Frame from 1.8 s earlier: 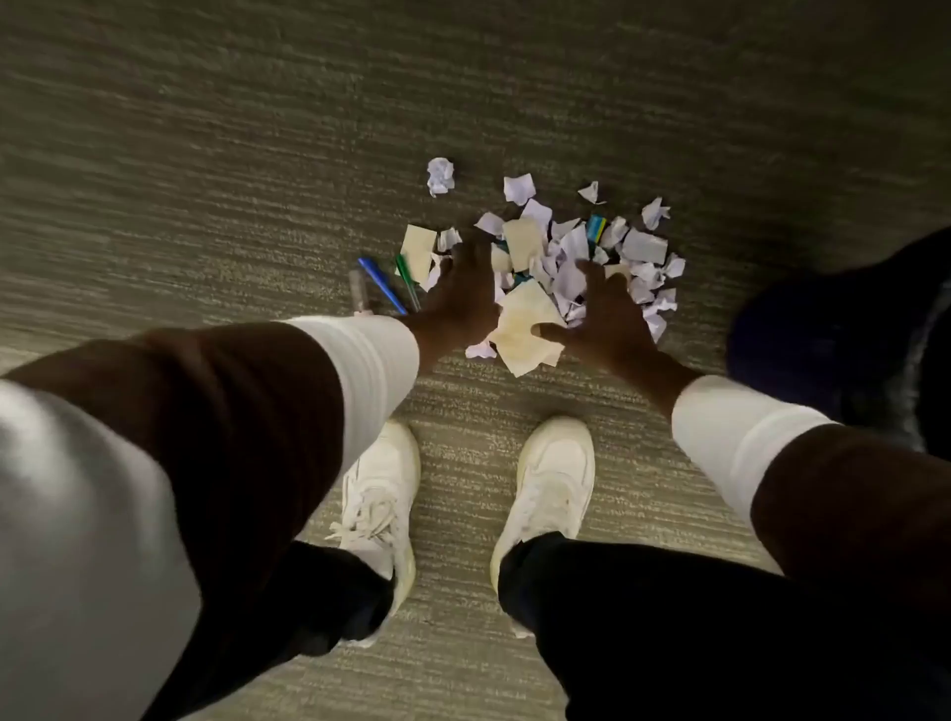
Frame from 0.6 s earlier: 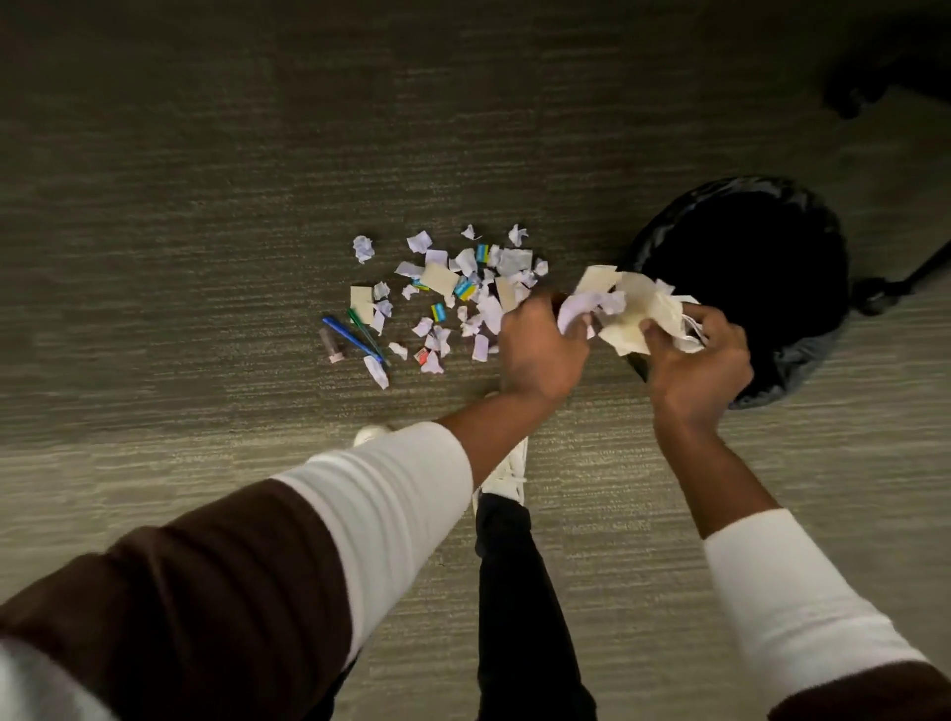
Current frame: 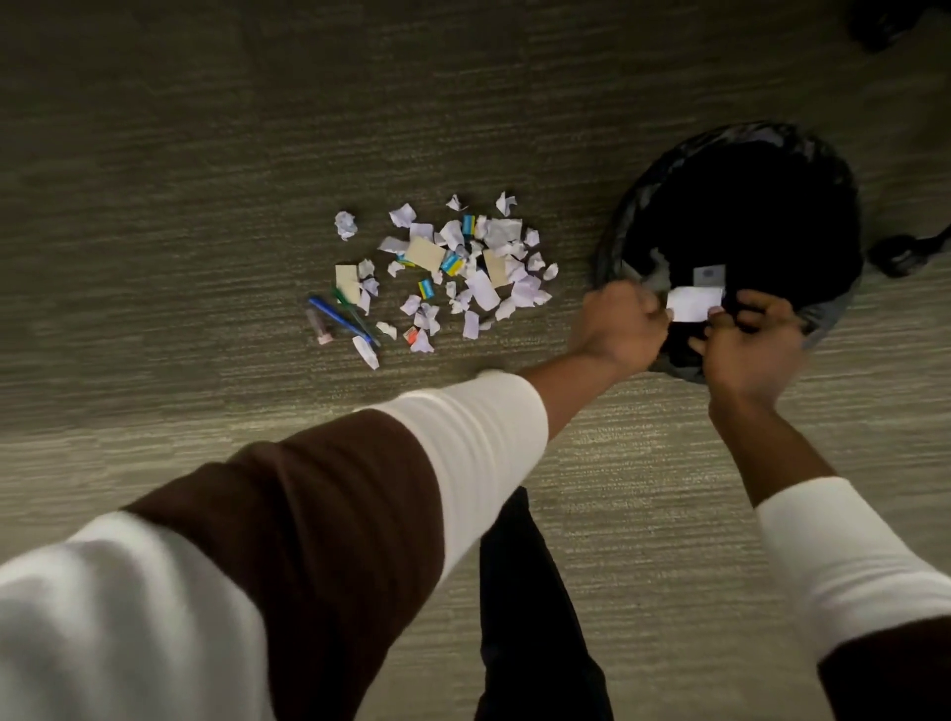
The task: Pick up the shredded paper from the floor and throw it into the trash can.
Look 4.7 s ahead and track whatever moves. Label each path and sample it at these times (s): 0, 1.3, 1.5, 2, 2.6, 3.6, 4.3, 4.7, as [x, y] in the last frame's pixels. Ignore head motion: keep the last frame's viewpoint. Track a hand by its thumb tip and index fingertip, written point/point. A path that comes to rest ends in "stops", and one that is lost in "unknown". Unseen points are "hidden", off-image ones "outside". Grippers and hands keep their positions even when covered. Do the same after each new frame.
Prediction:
shredded paper scraps: [692, 302] [452, 281] [459, 310] [495, 315] [678, 302] [427, 270] [442, 278] [438, 286]
left hand: [662, 315]/[648, 323] [439, 312]/[427, 297] [430, 313]/[429, 302] [462, 325]/[457, 318] [635, 298]/[634, 288] [426, 307]/[424, 309] [444, 258]/[410, 213] [418, 255]/[421, 237]
right hand: [717, 311]/[737, 299] [473, 299]/[471, 258] [482, 295]/[470, 279] [526, 326]/[515, 305] [688, 307]/[703, 295] [473, 358]/[510, 304] [448, 336]/[424, 292] [455, 321]/[441, 315]

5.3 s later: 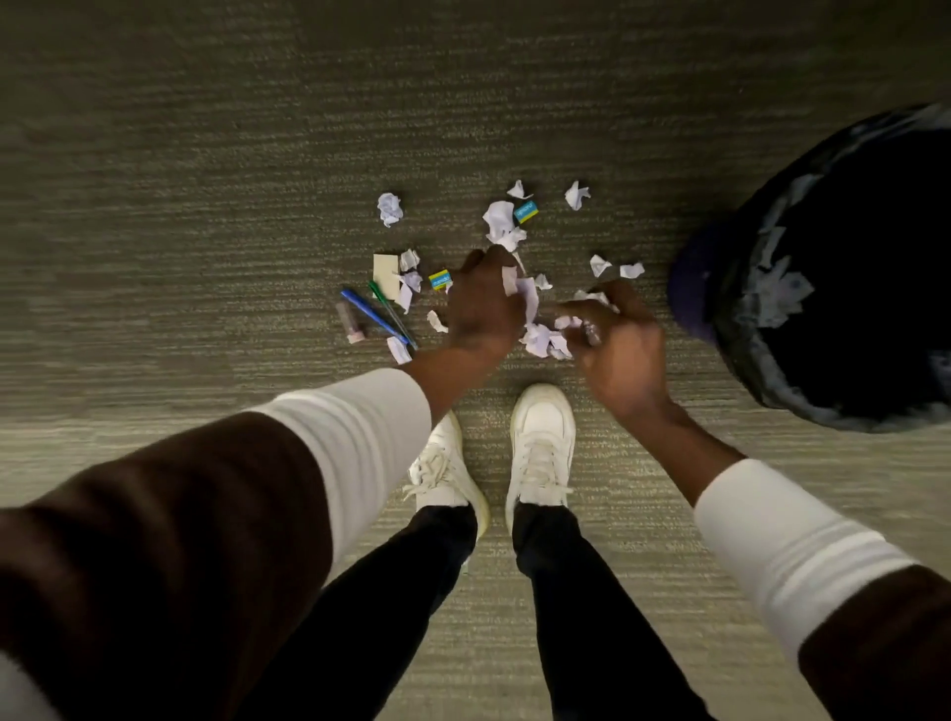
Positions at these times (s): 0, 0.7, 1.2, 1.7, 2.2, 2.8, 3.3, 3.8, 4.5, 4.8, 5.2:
shredded paper scraps: [542, 309] [853, 293] [500, 303] [500, 303] [517, 323] [494, 310] [556, 344] [712, 372] [510, 275] stops
left hand: [516, 290]/[510, 277] [920, 281]/[871, 233] [741, 300]/[742, 284] [502, 342]/[433, 321] [495, 338]/[446, 274] [476, 313]/[479, 289] [484, 341]/[492, 338] [703, 363]/[713, 359] [666, 367]/[675, 364] [498, 385]/[502, 376] [485, 358]/[472, 315]
right hand: [578, 330]/[564, 306] [934, 309]/[944, 279] [845, 344]/[826, 323] [555, 372]/[604, 318] [538, 360]/[548, 282] [494, 325]/[487, 289] [554, 364]/[559, 346] [727, 403]/[754, 385] [813, 364]/[810, 342] [595, 383]/[613, 353] [562, 334]/[607, 287]

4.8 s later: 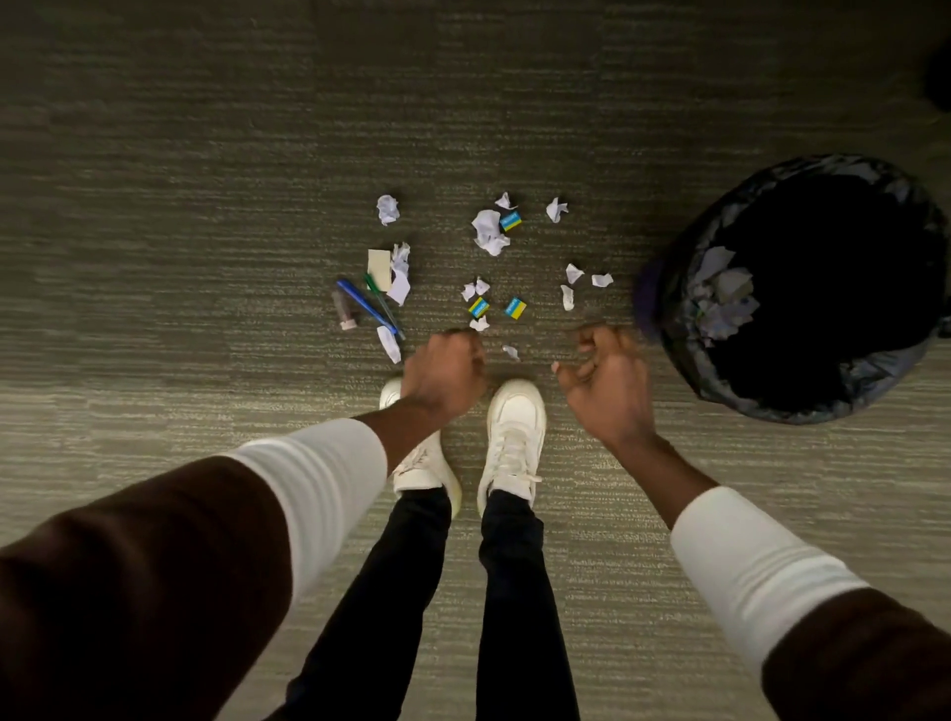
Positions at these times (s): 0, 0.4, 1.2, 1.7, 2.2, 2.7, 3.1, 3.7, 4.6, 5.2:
shredded paper scraps: [493, 275] [493, 275] [514, 311] [530, 302] [559, 330] [711, 348] [773, 336] [502, 231] [507, 214] [505, 346]
left hand: [475, 366]/[479, 360] [467, 349]/[457, 309] [466, 335]/[472, 334] [462, 347]/[476, 339] [483, 354]/[498, 342] [656, 332]/[670, 310] [769, 332]/[779, 289] [542, 348]/[544, 350] [519, 254]/[512, 183] [466, 275]/[489, 260]
right hand: [559, 367]/[575, 342] [537, 331]/[579, 291] [505, 311]/[540, 280] [524, 308]/[529, 295] [547, 339]/[555, 320] [685, 359]/[709, 327] [786, 351]/[798, 327] [558, 387]/[564, 383] [481, 355]/[494, 334] [508, 347]/[500, 341]

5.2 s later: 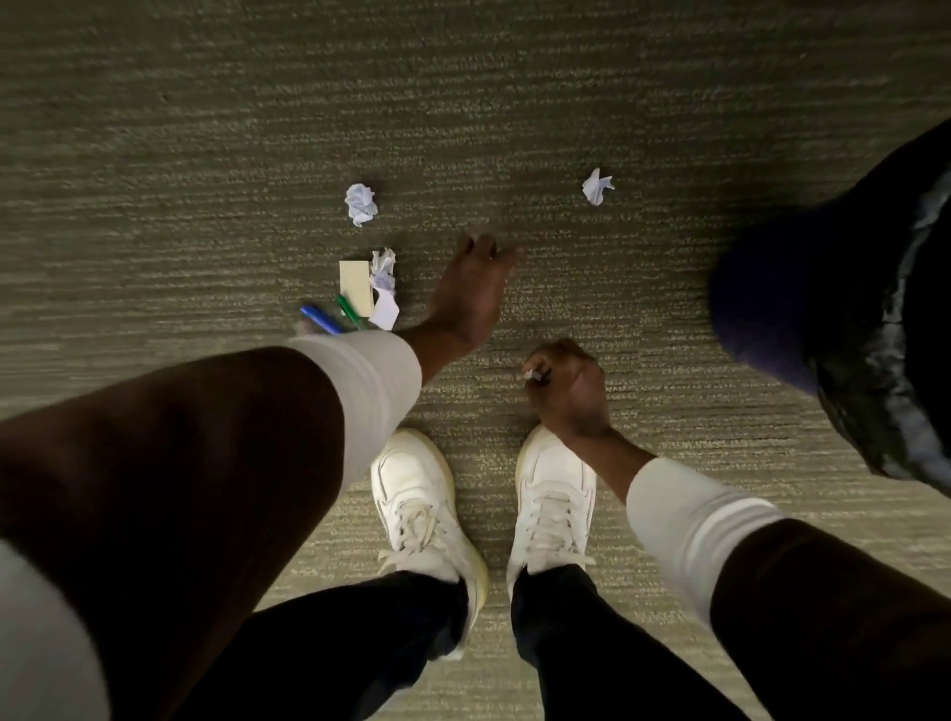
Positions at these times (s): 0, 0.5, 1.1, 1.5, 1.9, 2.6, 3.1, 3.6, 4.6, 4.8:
shredded paper scraps: [532, 375] [658, 364] outside [366, 287] [366, 287] [391, 272] [388, 280] [411, 238] [477, 345] [550, 383]
left hand: [475, 288]/[505, 264] [633, 368]/[661, 325] outside [927, 314]/[882, 323] [475, 349]/[449, 340] [393, 299]/[379, 254] [386, 291]/[345, 249] [380, 299]/[374, 277] [381, 371]/[396, 349] [443, 419]/[467, 366]
right hand: [541, 384]/[529, 377] [701, 395]/[700, 374] outside outside [626, 275]/[650, 230] [574, 192]/[579, 187] [408, 209]/[354, 182] [403, 220]/[392, 214] [482, 346]/[474, 340] [552, 401]/[540, 382]

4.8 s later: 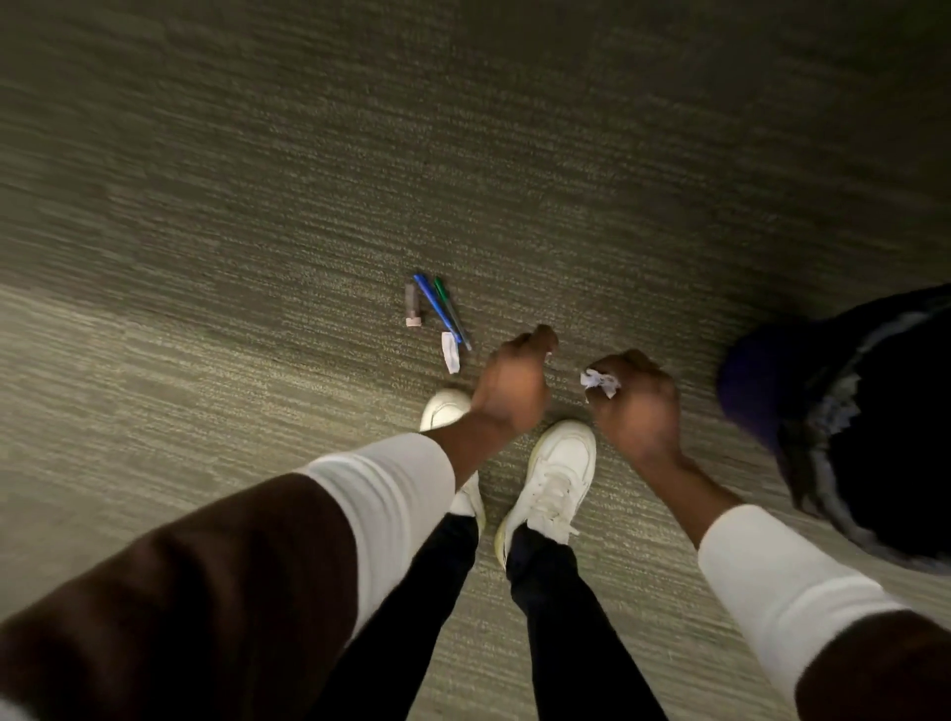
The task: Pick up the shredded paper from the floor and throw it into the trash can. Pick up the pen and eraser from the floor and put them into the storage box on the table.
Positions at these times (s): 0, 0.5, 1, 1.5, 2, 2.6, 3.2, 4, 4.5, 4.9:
blue and green pens: [441, 309] [441, 309] [441, 309] [441, 309] [441, 309] [445, 300] [458, 307] [529, 359] [538, 388] [505, 388]
shredded paper scraps: [599, 382] [799, 474] [916, 457] [842, 401] stops
folded white paper strip: [450, 352] [450, 352] [450, 352] [450, 352] [450, 352] [446, 357] [487, 382] [680, 389] outside hidden
left hand: [525, 381]/[550, 352] [778, 472]/[806, 416] outside [609, 438]/[603, 439] [416, 369]/[414, 364] [448, 301]/[424, 298] [463, 311]/[443, 304] [536, 384]/[524, 380] [552, 407]/[535, 403] [517, 405]/[507, 396]
right hand: [598, 394]/[594, 379] [828, 492]/[848, 487] outside [714, 444]/[704, 433] [470, 406]/[485, 403] [442, 360]/[466, 360] [480, 364]/[516, 385] [653, 416]/[672, 446] [899, 452]/[887, 476] [641, 401]/[649, 428]

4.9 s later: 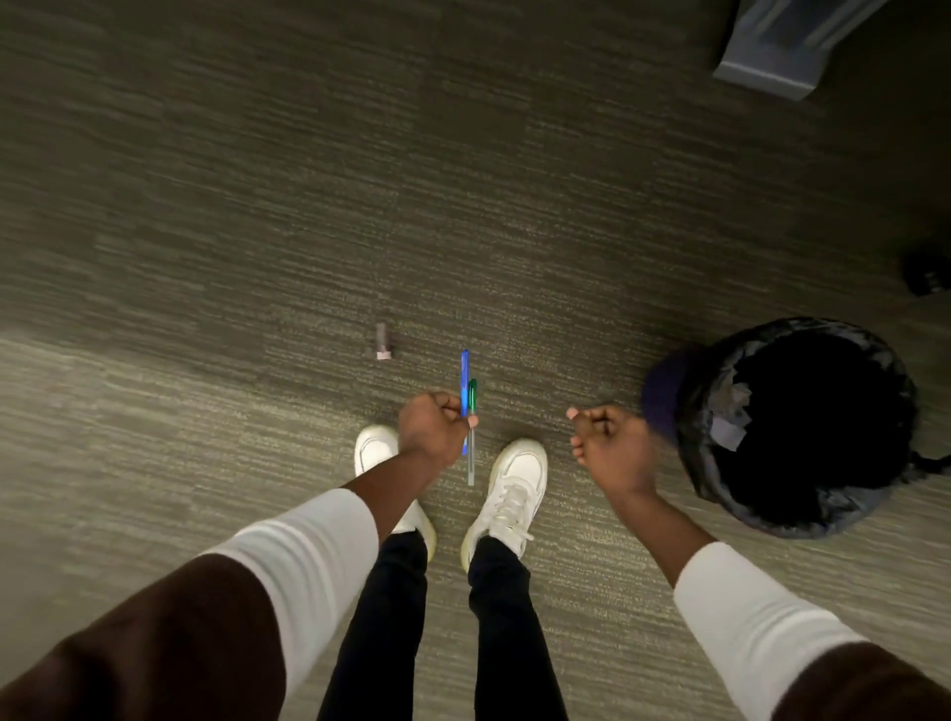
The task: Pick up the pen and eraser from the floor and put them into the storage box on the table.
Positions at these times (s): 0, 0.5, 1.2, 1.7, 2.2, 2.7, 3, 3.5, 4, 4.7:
blue and green pens: [467, 407] [341, 401] [330, 394] [332, 391] [369, 328] [368, 307] hidden hidden hidden hidden
clear eraser tube with pink cap: [382, 340] [382, 340] [390, 361] [453, 428] [537, 383] [711, 358] outside hidden hidden hidden
left hand: [477, 420]/[468, 413] [349, 414]/[347, 415] [339, 404]/[335, 406] [342, 403]/[338, 406] [371, 365]/[375, 359] [376, 359]/[380, 362] unknown
right hand: [572, 413]/[578, 433] [421, 374]/[431, 377] [398, 360]/[390, 349] [445, 441]/[457, 433] [522, 400]/[551, 402] [691, 412]/[761, 424] outside unknown

